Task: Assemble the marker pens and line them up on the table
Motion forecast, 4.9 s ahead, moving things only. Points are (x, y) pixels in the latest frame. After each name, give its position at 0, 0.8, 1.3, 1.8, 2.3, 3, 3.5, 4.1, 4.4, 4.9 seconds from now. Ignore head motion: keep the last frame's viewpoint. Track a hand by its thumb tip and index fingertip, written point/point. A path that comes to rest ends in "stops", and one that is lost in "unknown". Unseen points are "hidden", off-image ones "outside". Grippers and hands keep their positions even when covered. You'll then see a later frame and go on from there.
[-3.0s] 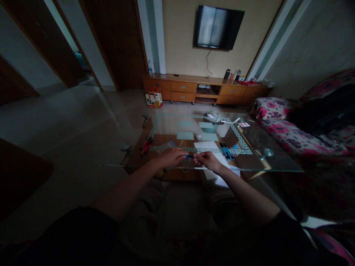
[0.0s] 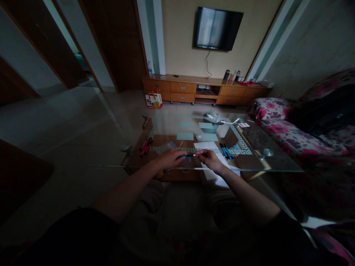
clear pen barrel with black grip: (195, 154) (202, 153) (210, 154) (212, 157) (212, 157) hidden hidden hidden hidden hidden
right hand: (196, 156)/(196, 156) (201, 152)/(202, 153) (213, 156)/(209, 156) (213, 156)/(210, 154) (213, 156)/(209, 153) (199, 154)/(196, 152) (195, 158)/(194, 160) stops

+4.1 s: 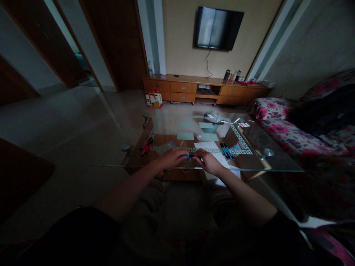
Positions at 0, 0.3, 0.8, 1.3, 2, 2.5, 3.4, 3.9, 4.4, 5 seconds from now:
clear pen barrel with black grip: hidden hidden hidden hidden (194, 155) (196, 153) (215, 152) (215, 155) stops
right hand: (195, 159)/(193, 159) (195, 158)/(193, 159) (195, 159)/(193, 159) (195, 159)/(193, 159) (197, 158)/(195, 156) (196, 155)/(195, 152) (216, 153)/(215, 151) (215, 156)/(213, 152) stops

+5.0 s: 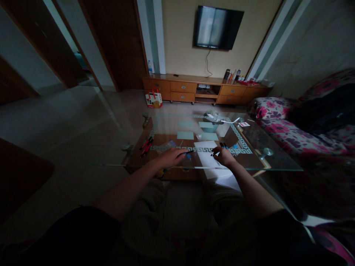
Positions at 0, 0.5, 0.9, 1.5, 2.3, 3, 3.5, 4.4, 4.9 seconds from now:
left hand: (184, 156)/(190, 152) (185, 157)/(191, 152) (187, 160)/(191, 159) (189, 160)/(191, 159) (189, 159)/(191, 160) (188, 159)/(188, 162) (188, 162)/(192, 158) (189, 159)/(192, 159) (189, 159)/(192, 158)
right hand: (216, 157)/(212, 152) (210, 149)/(212, 143) (197, 154)/(196, 158) (195, 159)/(195, 164) (195, 159)/(195, 163) (195, 159)/(195, 163) (195, 159)/(195, 160) (195, 157)/(196, 161) (195, 158)/(196, 155)

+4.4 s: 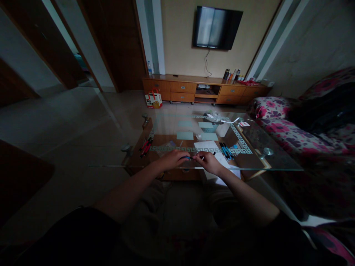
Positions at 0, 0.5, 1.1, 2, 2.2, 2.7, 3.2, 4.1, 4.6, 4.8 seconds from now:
clear pen barrel with black grip: hidden hidden hidden (194, 155) (194, 153) (197, 150) (214, 146) (217, 153) stops
right hand: (194, 158)/(196, 162) (195, 159)/(195, 156) (195, 157)/(196, 156) (195, 156)/(196, 155) (196, 154)/(197, 153) (201, 148)/(201, 149) (215, 145)/(216, 144) (217, 153)/(215, 150) (217, 155)/(215, 150) (218, 156)/(215, 150)

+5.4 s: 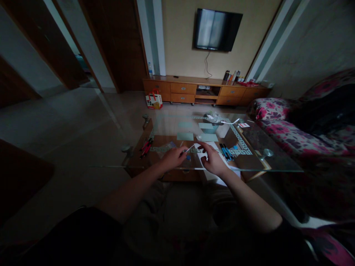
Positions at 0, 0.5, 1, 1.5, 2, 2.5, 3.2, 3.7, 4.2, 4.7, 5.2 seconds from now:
right hand: (206, 158)/(199, 142) (199, 157)/(192, 144) (199, 155)/(192, 146) (195, 152)/(189, 144) (199, 145)/(197, 141) (205, 145)/(201, 140) (209, 156)/(207, 153) (209, 158)/(207, 154) (209, 157)/(207, 153) (198, 156)/(192, 152) (194, 159)/(186, 152)

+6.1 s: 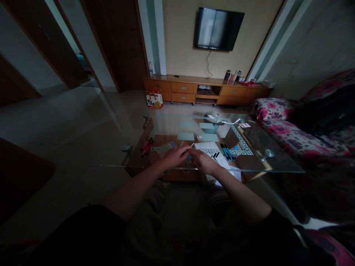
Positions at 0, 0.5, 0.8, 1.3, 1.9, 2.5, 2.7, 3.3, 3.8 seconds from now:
thin white pen refill: (191, 146) (194, 144) (196, 143) (200, 143) (206, 146) (204, 154) stops
right hand: (194, 161)/(186, 152) (197, 157)/(190, 146) (199, 155)/(194, 142) (198, 153)/(198, 144) (208, 154)/(205, 144) (206, 159)/(202, 151) (207, 159)/(203, 151) (210, 158)/(205, 151) (210, 159)/(205, 153)

